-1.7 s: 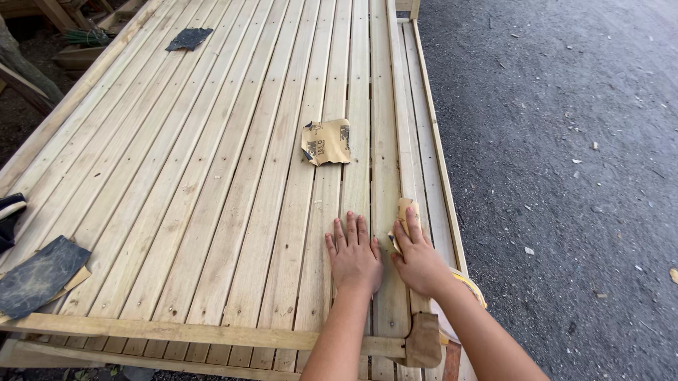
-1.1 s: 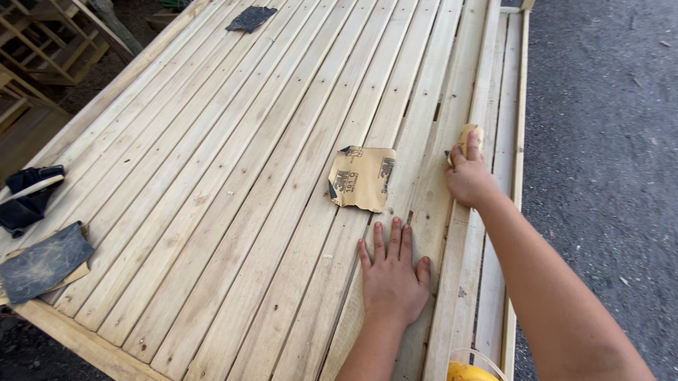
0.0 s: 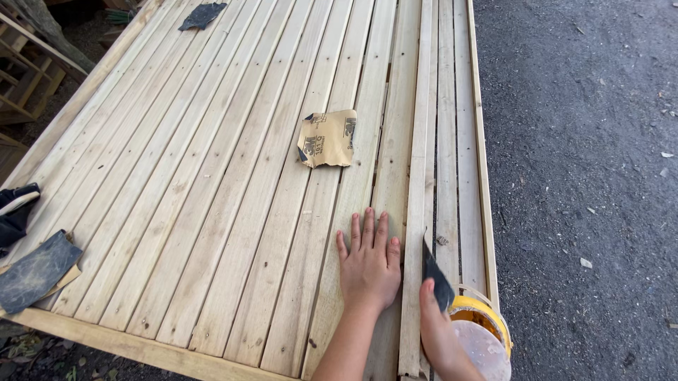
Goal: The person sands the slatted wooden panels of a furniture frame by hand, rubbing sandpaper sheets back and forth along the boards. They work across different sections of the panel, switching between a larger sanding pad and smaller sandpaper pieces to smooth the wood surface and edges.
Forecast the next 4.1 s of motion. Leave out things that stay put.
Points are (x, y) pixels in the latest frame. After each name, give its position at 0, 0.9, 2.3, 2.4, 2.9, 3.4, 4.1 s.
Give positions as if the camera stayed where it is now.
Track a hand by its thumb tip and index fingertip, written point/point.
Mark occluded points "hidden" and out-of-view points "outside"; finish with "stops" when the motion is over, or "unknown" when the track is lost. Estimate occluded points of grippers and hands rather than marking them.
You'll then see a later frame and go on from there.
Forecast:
folded black and tan sandpaper piece: (435, 280) (415, 265) (417, 267) (414, 271) (415, 275) (419, 269) (418, 281)
left hand: (396, 238)/(383, 211) (396, 257)/(386, 228) stops
right hand: (426, 266)/(421, 262) (409, 257)/(389, 258) (408, 265)/(377, 269) (407, 267)/(389, 268) (411, 272)/(383, 270) stops

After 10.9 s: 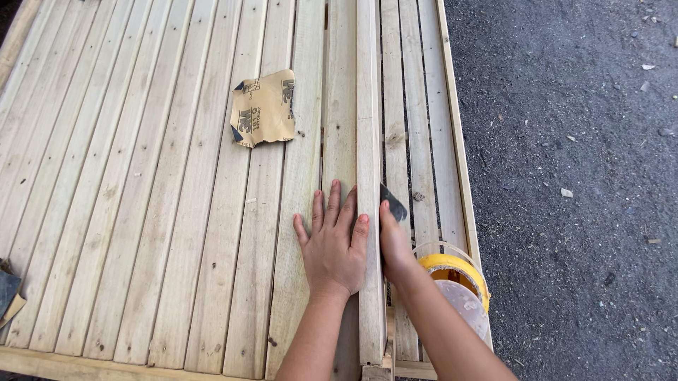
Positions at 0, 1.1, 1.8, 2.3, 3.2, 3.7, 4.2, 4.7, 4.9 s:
folded black and tan sandpaper piece: (393, 205) (392, 240) (393, 185) (392, 206) (397, 248) (397, 249) (399, 244) (394, 253) (395, 181)
right hand: (385, 213)/(357, 219) (387, 223)/(382, 200) (386, 178)/(369, 171) (386, 202)/(371, 192) (390, 233)/(376, 217) (390, 233)/(382, 215) (389, 230)/(384, 204) (386, 241)/(384, 208) (388, 180)/(383, 158)

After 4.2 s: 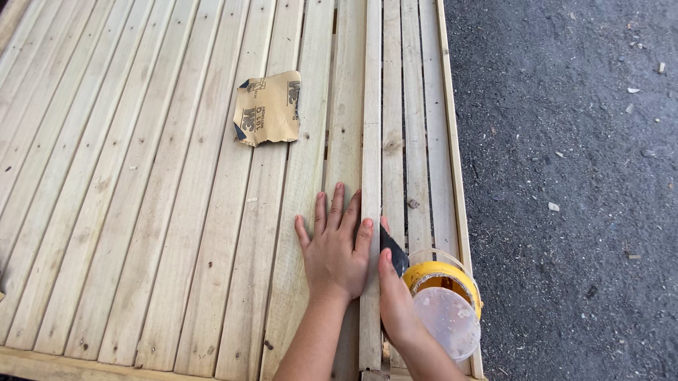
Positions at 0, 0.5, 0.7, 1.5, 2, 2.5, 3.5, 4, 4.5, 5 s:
folded black and tan sandpaper piece: (394, 251) (391, 259) (393, 187) (394, 258) (390, 235) (390, 240) (392, 252) (394, 252) (392, 243) (391, 228)
left hand: (368, 219)/(355, 190) (367, 219)/(355, 190) (365, 219)/(356, 191) (360, 217)/(355, 190) (354, 214)/(351, 188) (354, 214)/(351, 187) (355, 211)/(350, 185) (354, 208)/(352, 181) stops
right hand: (385, 236)/(381, 210) (383, 247)/(381, 213) (387, 187)/(382, 165) (381, 239)/(387, 207) (384, 219)/(365, 208) (386, 232)/(366, 223) (386, 248)/(358, 253) (385, 246)/(357, 254) (383, 232)/(354, 235) (386, 226)/(359, 226)

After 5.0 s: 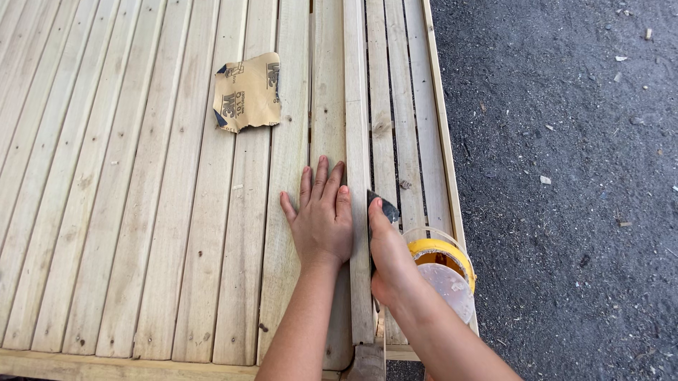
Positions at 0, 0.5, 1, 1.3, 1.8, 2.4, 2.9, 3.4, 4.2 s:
folded black and tan sandpaper piece: (383, 208) (384, 223) (381, 212) (376, 196) (379, 199) (373, 193) (372, 191) (378, 196) (389, 211)
right hand: (378, 207)/(352, 209) (379, 219)/(351, 222) (373, 203)/(349, 213) (375, 193)/(362, 183) (371, 189)/(345, 185) (374, 190)/(358, 181) (371, 187)/(352, 176) (373, 186)/(347, 182) (378, 199)/(348, 198)

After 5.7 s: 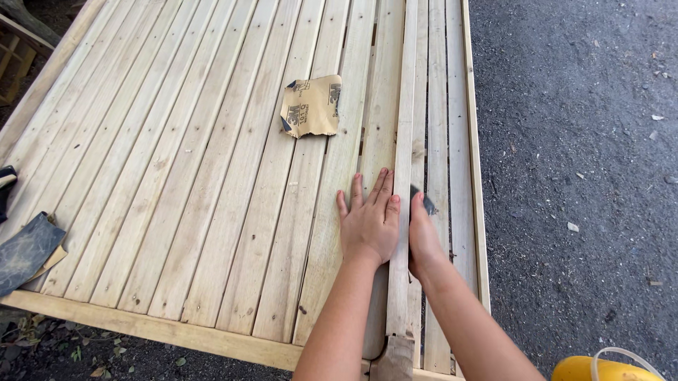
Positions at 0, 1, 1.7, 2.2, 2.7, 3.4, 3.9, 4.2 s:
folded black and tan sandpaper piece: (424, 201) (417, 165) (420, 168) (418, 160) (420, 140) (417, 134) (418, 96) (418, 101)
left hand: (395, 198)/(387, 171) (390, 168)/(385, 148) (394, 158)/(388, 138) (397, 135)/(390, 117) (398, 125)/(389, 109) (396, 113)/(388, 98) (398, 103)/(391, 90) (400, 97)/(390, 86)
right hand: (421, 190)/(392, 192) (412, 166)/(382, 165) (422, 157)/(405, 144) (416, 150)/(393, 148) (418, 140)/(405, 131) (414, 122)/(391, 120) (419, 94)/(407, 86) (416, 100)/(405, 92)

